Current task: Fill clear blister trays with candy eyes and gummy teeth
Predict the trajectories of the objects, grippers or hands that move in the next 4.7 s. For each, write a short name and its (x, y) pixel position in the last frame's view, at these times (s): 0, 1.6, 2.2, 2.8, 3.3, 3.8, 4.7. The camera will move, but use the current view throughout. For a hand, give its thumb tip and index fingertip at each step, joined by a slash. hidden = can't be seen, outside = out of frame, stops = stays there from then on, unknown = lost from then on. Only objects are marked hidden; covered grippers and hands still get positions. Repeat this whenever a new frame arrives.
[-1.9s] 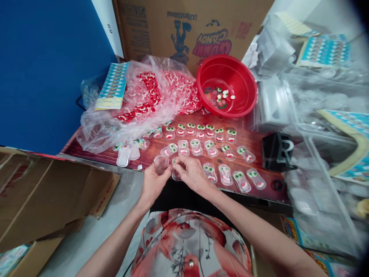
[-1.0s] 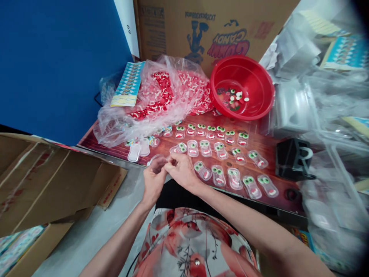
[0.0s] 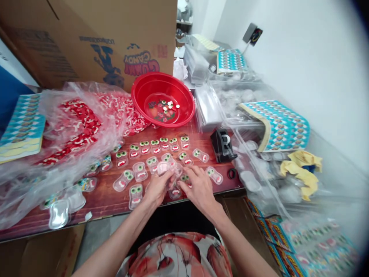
stack of clear blister trays: (164, 168) hidden (171, 152) (176, 135) (181, 134) (180, 132) (169, 146)
clear blister tray: (178, 172) (186, 159) (178, 151) (184, 141) stops
right hand: (182, 179)/(182, 170) (188, 165)/(189, 160) (177, 157)/(176, 149) (184, 142)/(189, 140) (184, 142)/(187, 141) (183, 143)/(186, 140) (176, 144)/(175, 143)

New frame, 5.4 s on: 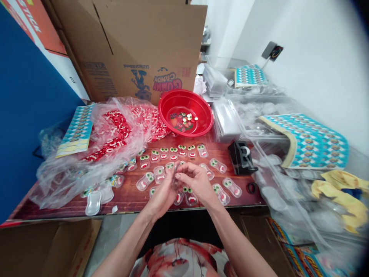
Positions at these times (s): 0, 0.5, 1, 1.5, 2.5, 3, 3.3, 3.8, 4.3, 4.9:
stack of clear blister trays: (175, 172) (177, 174) (175, 176) (174, 176) (173, 192) (173, 193) (174, 194) (173, 192) (173, 193) (169, 182)
left hand: (171, 167)/(181, 161) (174, 173)/(182, 164) (179, 184)/(178, 164) (176, 183)/(178, 166) (173, 186)/(175, 177) (173, 188)/(175, 182) (173, 188)/(175, 182) (174, 189)/(176, 181) (174, 188)/(176, 182) (166, 189)/(168, 177)
right hand: (176, 176)/(179, 174) (177, 179)/(180, 178) (177, 177)/(179, 177) (175, 180)/(177, 177) (170, 183)/(171, 180) (170, 185)/(171, 183) (170, 192)/(174, 186) (170, 194)/(173, 185) (173, 193)/(173, 186) (171, 189)/(168, 193)

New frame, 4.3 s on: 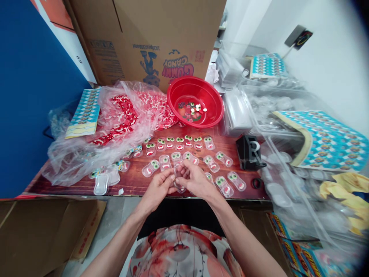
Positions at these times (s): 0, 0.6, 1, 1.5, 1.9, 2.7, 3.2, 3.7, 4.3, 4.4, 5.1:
stack of clear blister trays: (179, 180) (175, 170) (175, 171) (176, 176) (173, 174) (175, 177) (158, 182) (160, 223) (157, 218) (157, 218) (166, 216)
left hand: (181, 176)/(183, 170) (172, 176)/(175, 165) (173, 177)/(174, 166) (176, 183)/(173, 164) (172, 181)/(172, 161) (174, 179)/(172, 167) (162, 191)/(161, 177) (160, 230)/(163, 226) (157, 227)/(158, 224) (157, 227)/(158, 223) (164, 226)/(168, 221)
right hand: (179, 181)/(179, 174) (177, 177)/(174, 180) (175, 179)/(175, 182) (178, 178)/(176, 181) (176, 176)/(176, 179) (177, 174)/(175, 178) (163, 187)/(163, 189) (163, 225)/(163, 228) (158, 222)/(160, 223) (158, 223)/(159, 223) (169, 219)/(166, 220)

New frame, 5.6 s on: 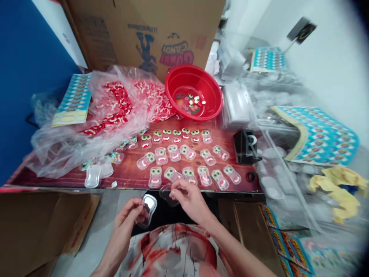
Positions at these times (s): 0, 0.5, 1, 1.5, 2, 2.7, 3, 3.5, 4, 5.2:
stack of clear blister trays: (147, 209) (176, 149) (184, 137) hidden hidden hidden hidden hidden hidden hidden
clear blister tray: (169, 195) (199, 138) (196, 135) (196, 135) (195, 136) (196, 138) stops
left hand: (144, 205)/(144, 208) (176, 144)/(178, 143) (186, 132)/(187, 131) (192, 129)/(191, 130) (192, 128)/(190, 130) (195, 131)/(194, 131) (196, 130)/(194, 131) (196, 132)/(194, 133) (198, 133)/(197, 133) (193, 141)/(197, 137)
right hand: (174, 192)/(172, 191) (202, 137)/(202, 132) (200, 133)/(200, 132) (202, 133)/(199, 133) (202, 132)/(198, 132) (203, 138)/(200, 137) (205, 139)/(200, 138) (204, 138)/(201, 137) (203, 141)/(199, 139) (198, 145)/(197, 140)

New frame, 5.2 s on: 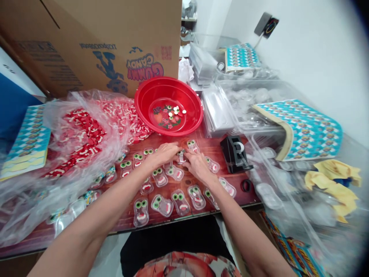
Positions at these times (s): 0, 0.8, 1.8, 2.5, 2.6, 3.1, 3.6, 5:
stack of clear blister trays: hidden hidden (163, 183) (153, 191) (152, 190) (151, 191) (150, 193) (149, 199)
left hand: (178, 159)/(182, 153) (178, 160)/(182, 154) (164, 172)/(166, 176) (153, 189)/(153, 170) (153, 196)/(152, 172) (152, 200)/(149, 176) (151, 200)/(148, 176) (147, 199)/(145, 176)
right hand: (185, 163)/(183, 157) (187, 162)/(184, 158) (173, 175)/(171, 172) (150, 192)/(154, 190) (150, 194)/(154, 192) (149, 195)/(150, 196) (149, 195)/(150, 197) (148, 204)/(150, 197)

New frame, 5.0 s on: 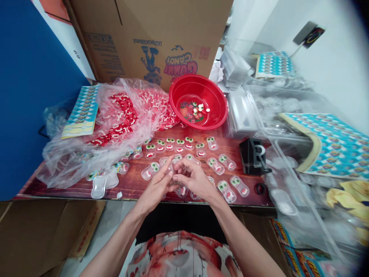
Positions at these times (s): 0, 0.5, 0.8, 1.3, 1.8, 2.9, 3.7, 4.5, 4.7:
stack of clear blister trays: (175, 173) (175, 173) (175, 173) (176, 171) (161, 191) (156, 222) (186, 161) (187, 144) (191, 146)
clear blister tray: hidden hidden hidden hidden hidden hidden (195, 158) (202, 144) (204, 143)
left hand: (175, 172)/(172, 156) (175, 170)/(175, 156) (174, 171)/(172, 157) (174, 173)/(175, 158) (164, 196)/(160, 174) (161, 234)/(156, 209) (189, 154)/(184, 161) (194, 136)/(191, 141) (195, 139)/(196, 140)
right hand: (174, 177)/(176, 172) (175, 178)/(176, 173) (175, 178)/(175, 173) (176, 178)/(173, 178) (165, 195)/(163, 197) (161, 235)/(163, 238) (199, 158)/(200, 163) (203, 150)/(206, 142) (204, 148)/(206, 142)

